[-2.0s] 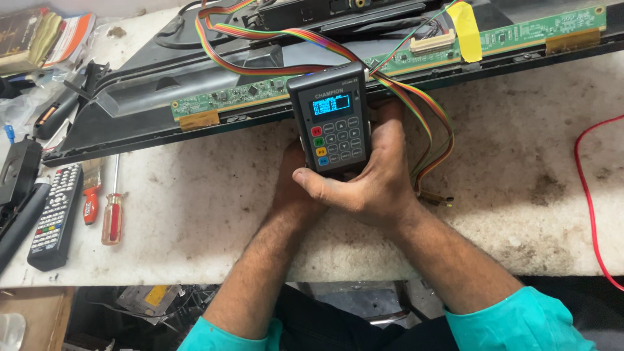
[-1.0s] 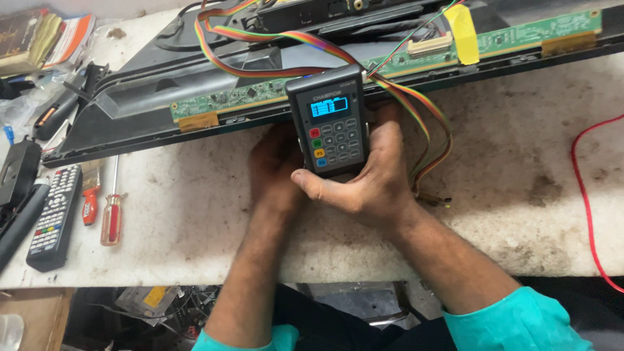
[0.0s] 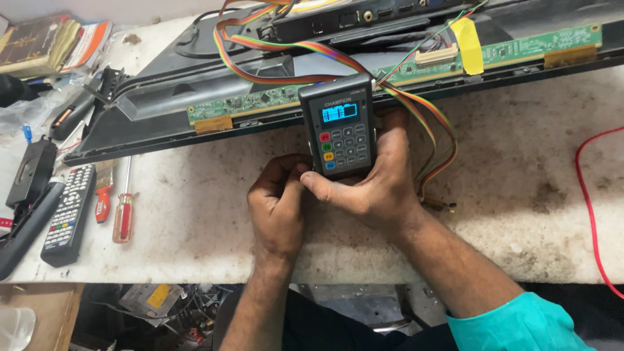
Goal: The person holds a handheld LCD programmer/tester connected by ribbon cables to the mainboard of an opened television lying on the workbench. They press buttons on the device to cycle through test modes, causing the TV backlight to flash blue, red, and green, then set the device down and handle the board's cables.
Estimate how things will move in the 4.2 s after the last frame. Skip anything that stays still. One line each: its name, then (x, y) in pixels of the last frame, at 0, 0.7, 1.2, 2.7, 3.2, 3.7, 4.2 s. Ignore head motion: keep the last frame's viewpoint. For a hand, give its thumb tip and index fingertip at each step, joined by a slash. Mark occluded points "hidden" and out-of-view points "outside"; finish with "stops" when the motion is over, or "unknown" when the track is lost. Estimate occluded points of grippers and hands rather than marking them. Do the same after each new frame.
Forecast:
black handheld programmer with keypad: (339, 128) (360, 122) (364, 124) (375, 122) (381, 125) (389, 128) (394, 132)
left hand: (300, 170)/(307, 163) (320, 169)/(325, 160) (323, 173)/(329, 162) (311, 163)/(320, 145) (363, 140)/(360, 122) (378, 146)/(369, 128) (404, 149)/(391, 150)
right hand: (309, 179)/(340, 115) (330, 177)/(361, 112) (335, 180)/(368, 128) (340, 176)/(381, 106) (347, 183)/(384, 112) (358, 180)/(404, 109) (358, 189)/(414, 113)

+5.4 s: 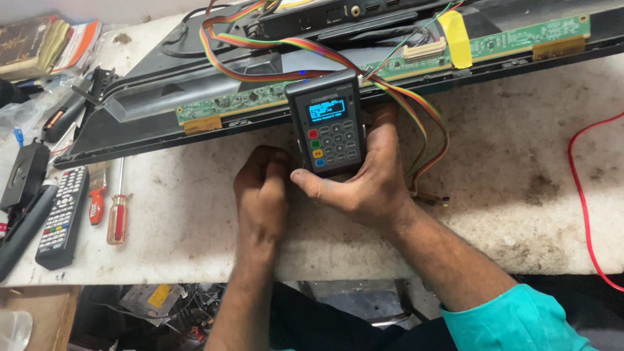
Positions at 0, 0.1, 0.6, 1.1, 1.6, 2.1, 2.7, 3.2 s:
black handheld programmer with keypad: (327, 124) (318, 119) (305, 112) stops
left hand: (277, 159)/(285, 156) (282, 162)/(287, 155) (303, 160)/(293, 150) stops
right hand: (301, 178)/(340, 105) (291, 169)/(324, 104) (281, 156)/(308, 100) (283, 160)/(309, 103) (283, 160)/(304, 110) (285, 161)/(313, 102) (288, 163)/(307, 109) (285, 161)/(302, 113)

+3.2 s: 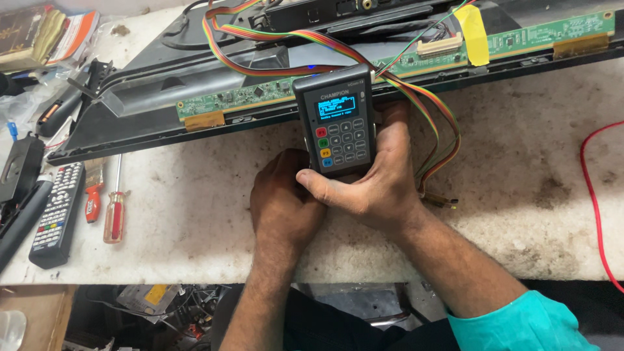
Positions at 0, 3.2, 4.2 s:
left hand: (323, 175)/(312, 163) outside (301, 177)/(302, 165)
right hand: (303, 180)/(326, 122) (307, 181)/(350, 94) (308, 179)/(344, 104)

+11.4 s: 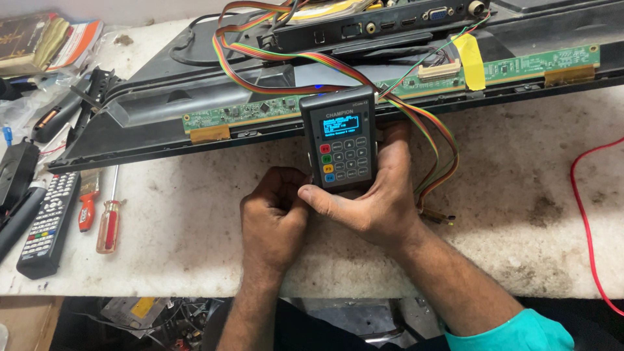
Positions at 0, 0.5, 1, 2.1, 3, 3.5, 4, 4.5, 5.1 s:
left hand: (305, 193)/(304, 181) (304, 192)/(303, 180) (270, 179)/(280, 161) (326, 163)/(324, 146) (340, 154)/(334, 146) (342, 151)/(338, 143) (275, 166)/(293, 157) (293, 173)/(302, 169) (300, 178)/(301, 168)

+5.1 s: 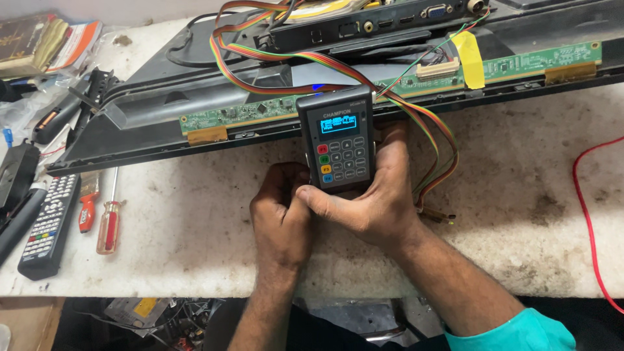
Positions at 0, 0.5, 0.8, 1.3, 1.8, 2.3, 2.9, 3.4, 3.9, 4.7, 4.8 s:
right hand: (306, 193)/(348, 119) (303, 192)/(346, 116) (305, 193)/(344, 120) (304, 192)/(345, 117) (304, 192)/(348, 118) (303, 192)/(347, 115) (306, 193)/(349, 123) (302, 192)/(349, 111) (302, 192)/(349, 115) (306, 194)/(357, 107) (305, 194)/(357, 106)

